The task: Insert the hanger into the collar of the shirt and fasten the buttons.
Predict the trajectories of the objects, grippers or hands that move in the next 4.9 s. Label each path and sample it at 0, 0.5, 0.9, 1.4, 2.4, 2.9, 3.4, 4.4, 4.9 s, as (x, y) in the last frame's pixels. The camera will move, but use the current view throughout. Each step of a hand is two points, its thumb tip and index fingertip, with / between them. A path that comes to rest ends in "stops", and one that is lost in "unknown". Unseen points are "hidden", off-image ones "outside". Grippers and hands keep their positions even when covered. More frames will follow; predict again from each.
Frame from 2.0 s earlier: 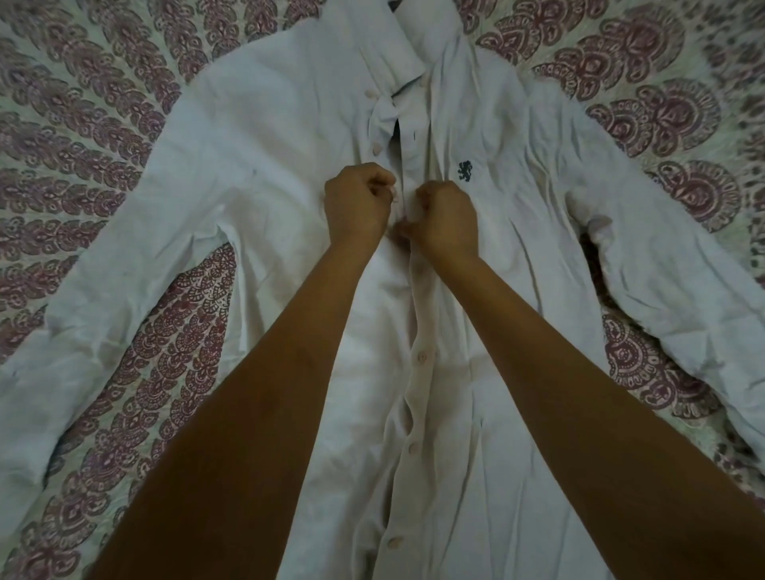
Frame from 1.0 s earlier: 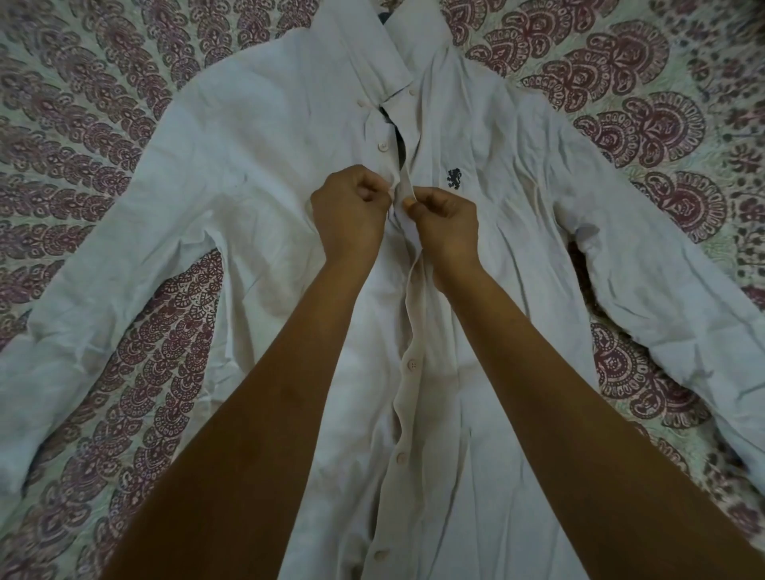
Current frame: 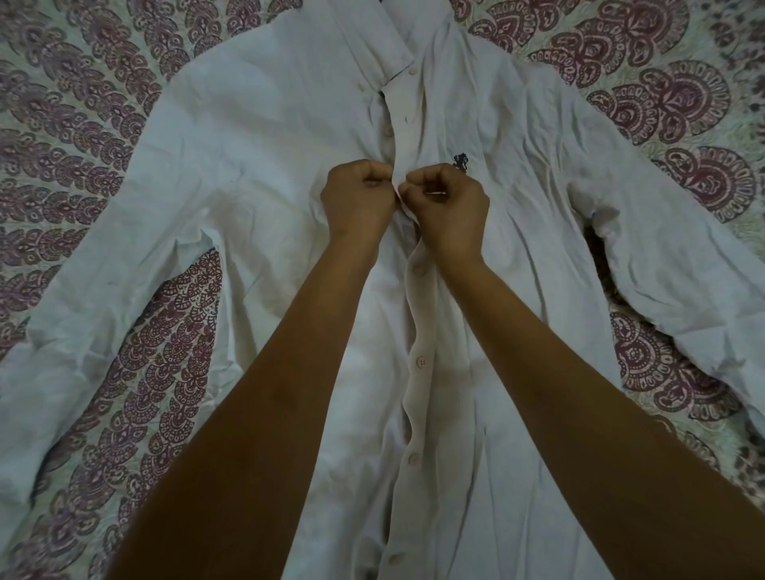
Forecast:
left hand: (384, 197)/(401, 179) (399, 171)/(395, 168) (393, 175)/(390, 171) (383, 176)/(372, 159) (398, 129)/(392, 137) (387, 132)/(379, 132) (385, 117)/(385, 117) (394, 123)/(406, 119) (405, 115)/(409, 125)
right hand: (406, 186)/(407, 183) (406, 182)/(408, 180) (412, 179)/(407, 186) (432, 157)/(428, 166) (425, 119)/(429, 143) (425, 126)/(429, 137) (410, 130)/(407, 140) (421, 124)/(407, 129) (407, 114)/(410, 119)

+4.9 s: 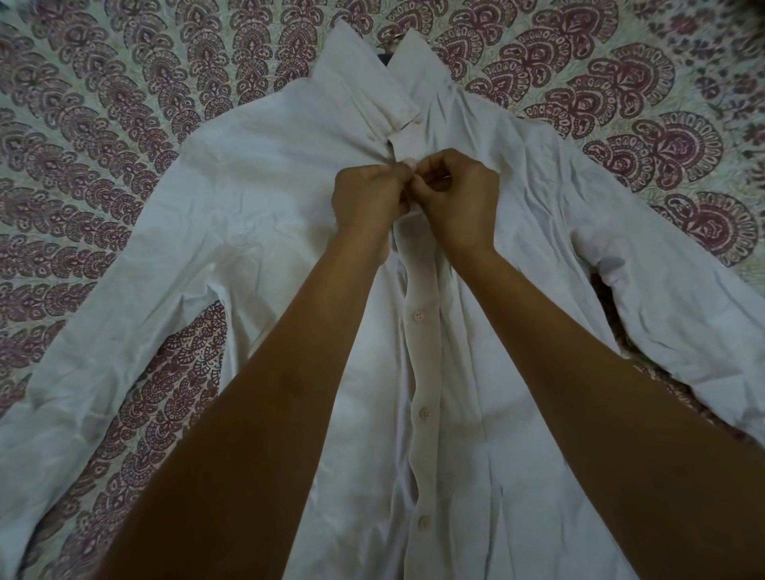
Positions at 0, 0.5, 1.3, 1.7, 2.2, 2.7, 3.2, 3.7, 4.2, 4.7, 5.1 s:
white long-sleeved shirt: (408, 359) (409, 358) (403, 381) (403, 381) (403, 381) (416, 409) (407, 399) (381, 392) (388, 389) (388, 385) (387, 381)
left hand: (408, 172)/(413, 181) (402, 176)/(409, 182) (382, 260)/(382, 239) (543, 503)/(541, 469) outside outside outside outside outside outside outside
right hand: (410, 171)/(413, 175) (411, 179)/(410, 182) (462, 277)/(449, 272) (676, 517)/(653, 511) outside outside outside outside outside outside outside

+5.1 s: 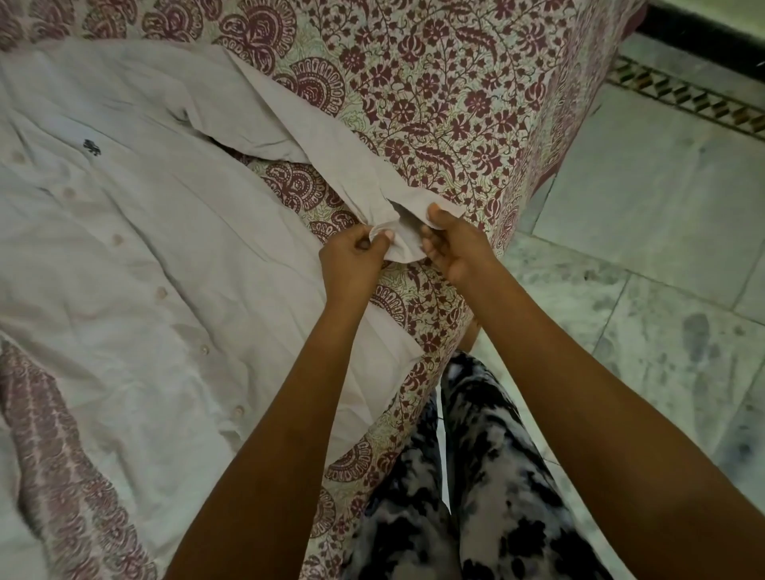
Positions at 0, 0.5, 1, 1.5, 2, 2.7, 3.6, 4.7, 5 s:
left hand: (388, 228)/(388, 239) (384, 227)/(393, 241) (385, 229)/(393, 223) (392, 223)/(404, 214) (402, 222)/(410, 232) (390, 234)/(401, 226) (390, 232)/(389, 231) (361, 198)/(367, 207) (396, 176)/(390, 170)
right hand: (426, 209)/(428, 216) (406, 235)/(413, 228) (397, 234)/(414, 239) (410, 220)/(426, 220) (415, 233)/(426, 228) (405, 223)/(417, 223) (397, 223)/(416, 228) (411, 216)/(401, 213) (476, 198)/(455, 191)

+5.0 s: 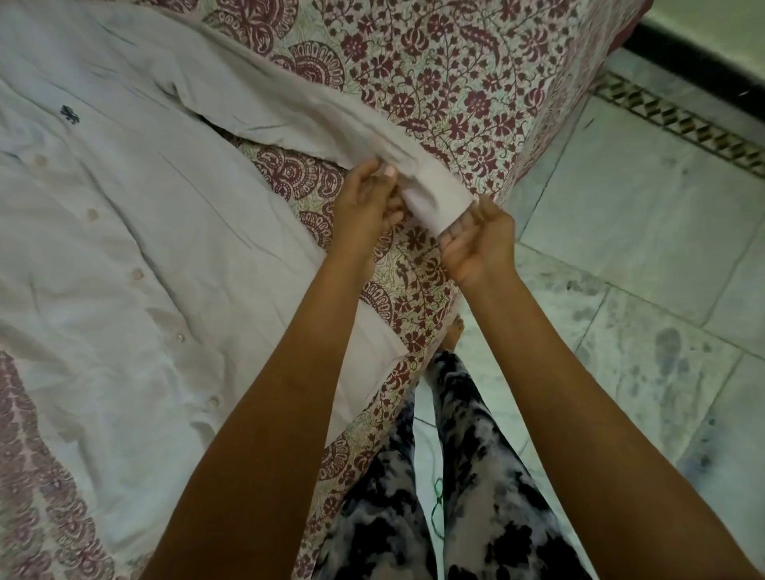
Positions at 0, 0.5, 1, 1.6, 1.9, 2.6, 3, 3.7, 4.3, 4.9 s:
white long-sleeved shirt: (141, 270) (142, 282) (142, 282) (142, 282) (142, 282) (132, 307) (117, 321) (138, 319) (121, 342) (109, 367)
left hand: (392, 170)/(386, 164) (383, 230)/(382, 212) (217, 464)/(155, 423) outside outside outside outside (7, 569)/(7, 547) outside outside
right hand: (470, 198)/(450, 191) (463, 216)/(456, 201) (312, 383)/(293, 322) outside outside outside outside (12, 558)/(18, 558) (3, 563)/(11, 552) outside/(5, 559)

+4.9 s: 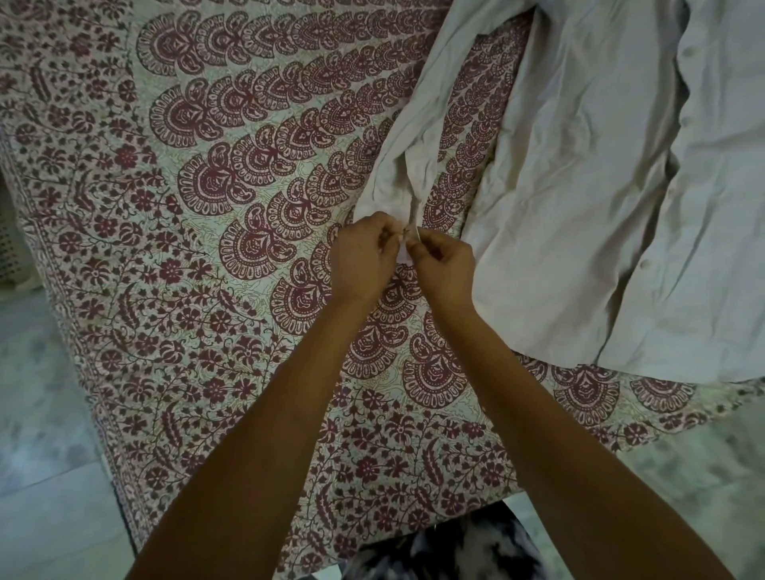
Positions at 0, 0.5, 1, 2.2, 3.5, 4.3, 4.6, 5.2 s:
white long-sleeved shirt: (628, 167) (624, 176) (623, 178) (621, 188) (629, 131) (629, 131) (629, 131) (590, 118)
left hand: (397, 232)/(398, 232) (397, 232)/(403, 231) (404, 231)/(413, 223) (402, 226)/(407, 224) (529, 172)/(529, 142) outside outside outside
right hand: (408, 229)/(401, 230) (420, 236)/(404, 249) (421, 237)/(418, 239) (420, 234)/(416, 238) (681, 152)/(661, 135) outside outside outside

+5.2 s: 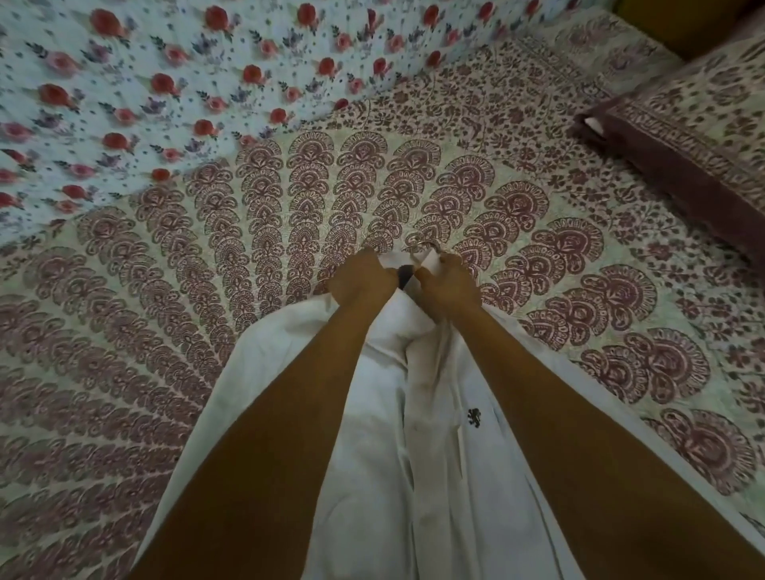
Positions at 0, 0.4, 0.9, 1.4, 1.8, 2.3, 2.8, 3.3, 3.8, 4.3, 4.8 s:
white long-sleeved shirt: (418, 466) (419, 502) (425, 558) outside outside outside outside outside outside outside (422, 577)
black hanger with metal hook: (405, 275) (409, 313) (418, 379) (414, 445) (414, 443) (396, 453) (403, 533) (400, 559) (410, 492) (406, 470) (416, 438)
left hand: (391, 268)/(372, 265) (360, 298)/(364, 290) (338, 353)/(358, 368) (386, 382)/(388, 387) (389, 360)/(398, 350) (358, 393)/(363, 391) (359, 495)/(337, 490) (322, 488)/(331, 485) (332, 511)/(335, 500) (304, 486)/(320, 472) (340, 519)/(338, 511)
right hand: (417, 265)/(440, 256) (444, 285)/(457, 290) (496, 351)/(510, 385) (463, 378)/(463, 410) (449, 352)/(470, 401) (472, 399)/(473, 400) (495, 429)/(486, 433) (457, 575)/(417, 512) (434, 531)/(420, 478) (424, 503)/(413, 447) (423, 456)/(424, 401)

